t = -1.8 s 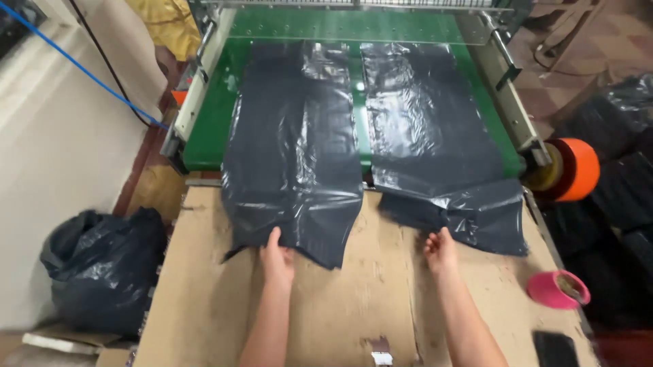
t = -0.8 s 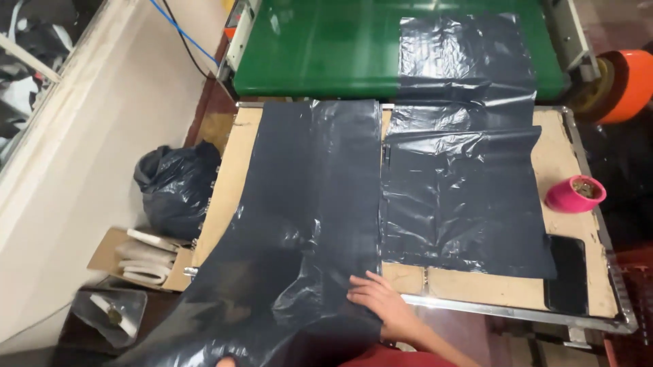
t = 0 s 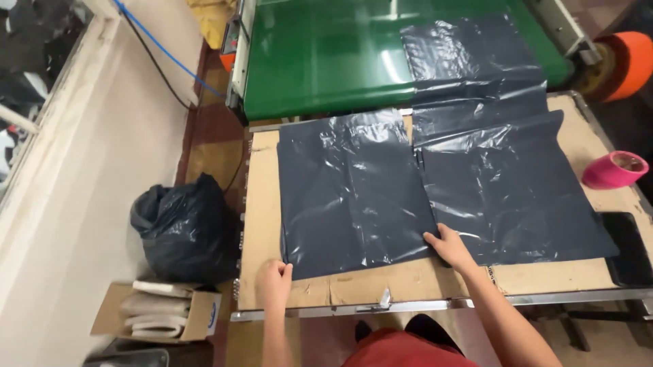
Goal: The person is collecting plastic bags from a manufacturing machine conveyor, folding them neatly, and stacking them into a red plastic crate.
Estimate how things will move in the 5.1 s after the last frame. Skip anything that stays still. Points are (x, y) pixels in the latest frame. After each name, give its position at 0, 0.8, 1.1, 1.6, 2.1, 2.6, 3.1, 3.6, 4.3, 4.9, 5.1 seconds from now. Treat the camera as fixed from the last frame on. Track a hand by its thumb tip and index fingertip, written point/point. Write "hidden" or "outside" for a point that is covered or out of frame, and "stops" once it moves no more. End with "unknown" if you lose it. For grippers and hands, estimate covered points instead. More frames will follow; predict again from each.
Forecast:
black plastic bag: (352, 194) (355, 185) (355, 192) (356, 191) (351, 211) (360, 219) (356, 220) (360, 223) (343, 245) (313, 241) (313, 241)
left hand: (289, 263)/(286, 274) (287, 250)/(282, 250) (300, 235)/(287, 230) (343, 170)/(346, 161) (285, 185)/(301, 194) (299, 185)/(292, 194) (336, 206)/(327, 185) (316, 275)/(309, 262) (301, 241)/(291, 235) (449, 242)/(465, 234) (456, 236)/(474, 233)
right hand: (425, 232)/(431, 237) (407, 144)/(412, 146) (405, 137)/(411, 123) (384, 127)/(381, 119) (415, 226)/(411, 222) (417, 231)/(410, 232) (369, 227)/(368, 206) (352, 271)/(351, 232) (420, 259)/(429, 244) (465, 241)/(469, 239) (448, 269)/(455, 272)

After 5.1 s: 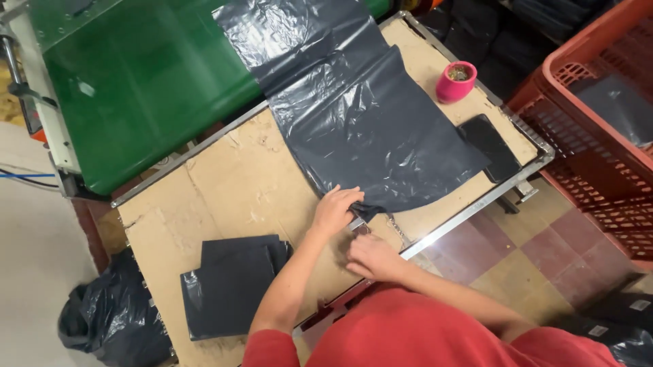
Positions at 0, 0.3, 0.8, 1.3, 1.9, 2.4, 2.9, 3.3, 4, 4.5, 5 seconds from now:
black plastic bag: (235, 287) (235, 287) (235, 287) (235, 287) (235, 287) (235, 287) (235, 287) (235, 287) (235, 287) (242, 281) (246, 277)
black plastic bag: (347, 102) (360, 178) (369, 192) (359, 170) (359, 165) (337, 163) (347, 167) (387, 176) (390, 161) (380, 170) (378, 182)
left hand: (352, 210)/(363, 201) (375, 296)/(385, 289) (299, 184)/(287, 182) (275, 152)/(265, 156) (259, 134)/(260, 118) (296, 212)/(299, 213) (333, 242)/(327, 239) (354, 151)/(367, 173) (350, 170)/(344, 173) (207, 271)/(195, 271) (197, 279)/(191, 277)
right hand: (347, 256)/(355, 254) (395, 243)/(406, 239) (440, 149)/(444, 141) (374, 92)/(376, 74) (359, 80)/(355, 75) (409, 160)/(404, 154) (368, 224)/(350, 202) (418, 208)/(415, 213) (406, 184)/(413, 172) (345, 202)/(346, 177) (262, 259)/(266, 238)

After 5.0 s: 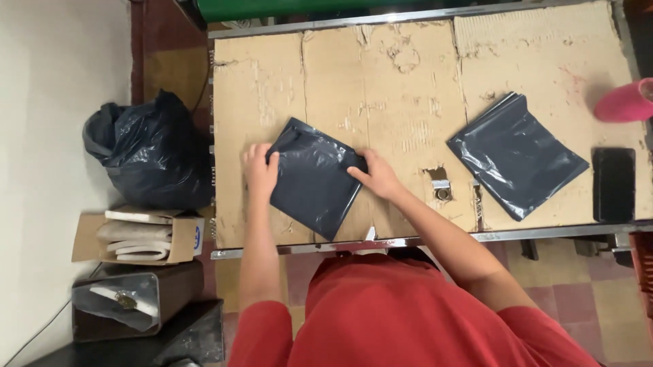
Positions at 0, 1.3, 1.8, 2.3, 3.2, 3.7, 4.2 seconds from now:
black plastic bag: (311, 178) (528, 147) (549, 143) outside outside outside outside
black plastic bag: (518, 156) (520, 151) (537, 148) outside outside outside hidden
left hand: (275, 154)/(270, 150) (478, 124)/(467, 123) (499, 123)/(474, 105) outside (595, 210)/(595, 194) (565, 209)/(559, 193) (420, 206)/(410, 194)
right hand: (348, 169)/(357, 152) (553, 159)/(572, 136) (518, 190)/(523, 152) outside outside outside (623, 178)/(622, 172)

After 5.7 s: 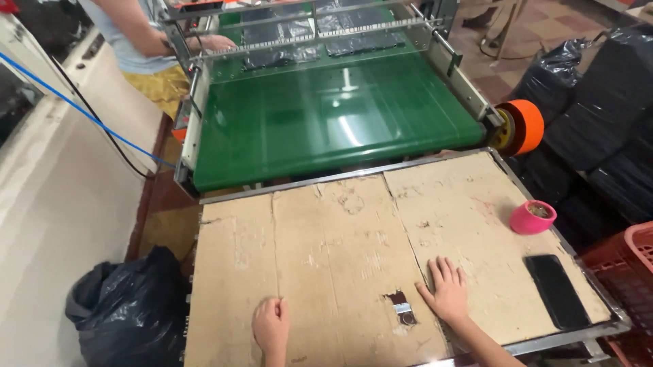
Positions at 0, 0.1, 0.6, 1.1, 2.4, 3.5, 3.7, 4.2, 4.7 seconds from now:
black plastic bag: hidden (286, 26) (286, 26) (286, 26) (280, 251) (306, 259) (307, 252) (313, 261) (309, 295)
left hand: (282, 301)/(280, 313) (284, 295)/(281, 306) (313, 216)/(311, 218) (303, 188)/(306, 194) (275, 329)/(249, 321) (261, 352)/(247, 355) (306, 280)/(294, 271) (299, 261)/(299, 256) (213, 285)/(247, 281)
right hand: (416, 284)/(430, 260) (417, 276)/(430, 259) (417, 203)/(417, 202) (414, 174)/(406, 176) (374, 271)/(375, 261) (390, 299)/(391, 274) (340, 306)/(338, 296) (331, 208)/(327, 182) (366, 280)/(362, 278)

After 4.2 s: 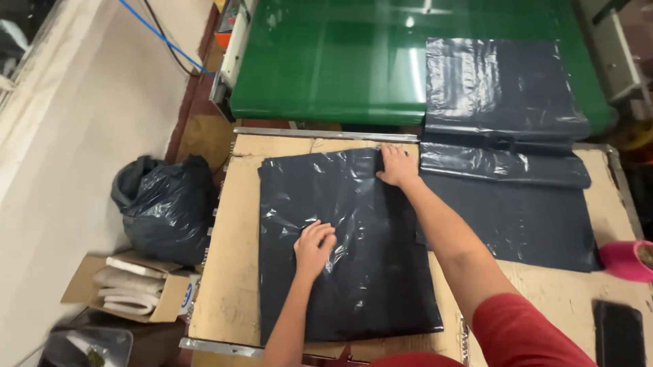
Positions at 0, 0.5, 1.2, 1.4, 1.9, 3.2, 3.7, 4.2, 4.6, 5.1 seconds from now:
black plastic bag: (345, 245) (334, 283) (336, 297) (330, 303) (353, 294) (259, 268) stops
black plastic bag: (505, 153) (505, 153) (505, 153) (505, 153) (505, 153) (493, 160) (483, 297) (450, 241) (433, 236) (441, 233)
left hand: (329, 235)/(330, 229) (237, 232)/(271, 236) (283, 351)/(274, 348) outside (308, 284)/(303, 290) (444, 233)/(462, 230) outside (406, 172)/(411, 177) (388, 186)/(379, 184) (437, 205)/(428, 190)
right hand: (378, 176)/(382, 144) (399, 282)/(395, 281) outside/(328, 328) outside/(306, 348) (384, 323)/(378, 325) (450, 280)/(454, 281) outside (596, 270)/(593, 263) (529, 197)/(541, 206) (527, 184)/(551, 181)

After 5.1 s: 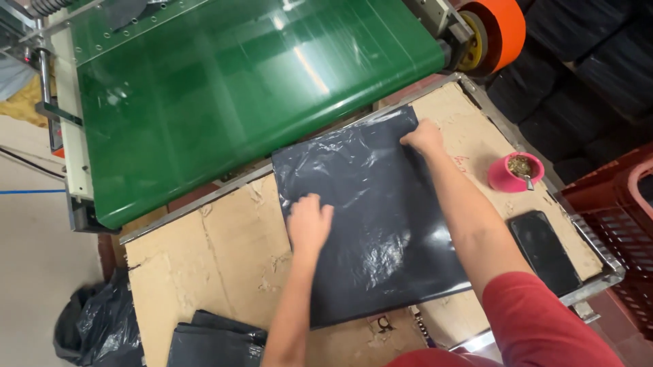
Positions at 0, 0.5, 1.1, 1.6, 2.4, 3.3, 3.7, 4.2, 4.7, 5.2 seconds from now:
black plastic bag: (216, 344) (216, 344) (216, 344) (216, 344) (216, 344) (228, 361) outside outside outside outside
black plastic bag: (367, 214) (378, 250) (376, 265) (400, 303) (426, 281) (381, 314) (272, 364) outside outside outside
left hand: (330, 208)/(316, 198) (275, 211)/(307, 202) (333, 325)/(327, 314) (382, 274)/(391, 289) (383, 260)/(374, 254) (165, 366)/(167, 363) outside outside (201, 355)/(166, 352) (236, 362)/(226, 349)
right hand: (399, 141)/(419, 127) (441, 227)/(439, 222) (396, 311)/(378, 282) (421, 347)/(417, 337) (469, 295)/(480, 291) (409, 296)/(413, 296) (288, 351)/(285, 324) (249, 364)/(254, 361) outside outside/(270, 332)

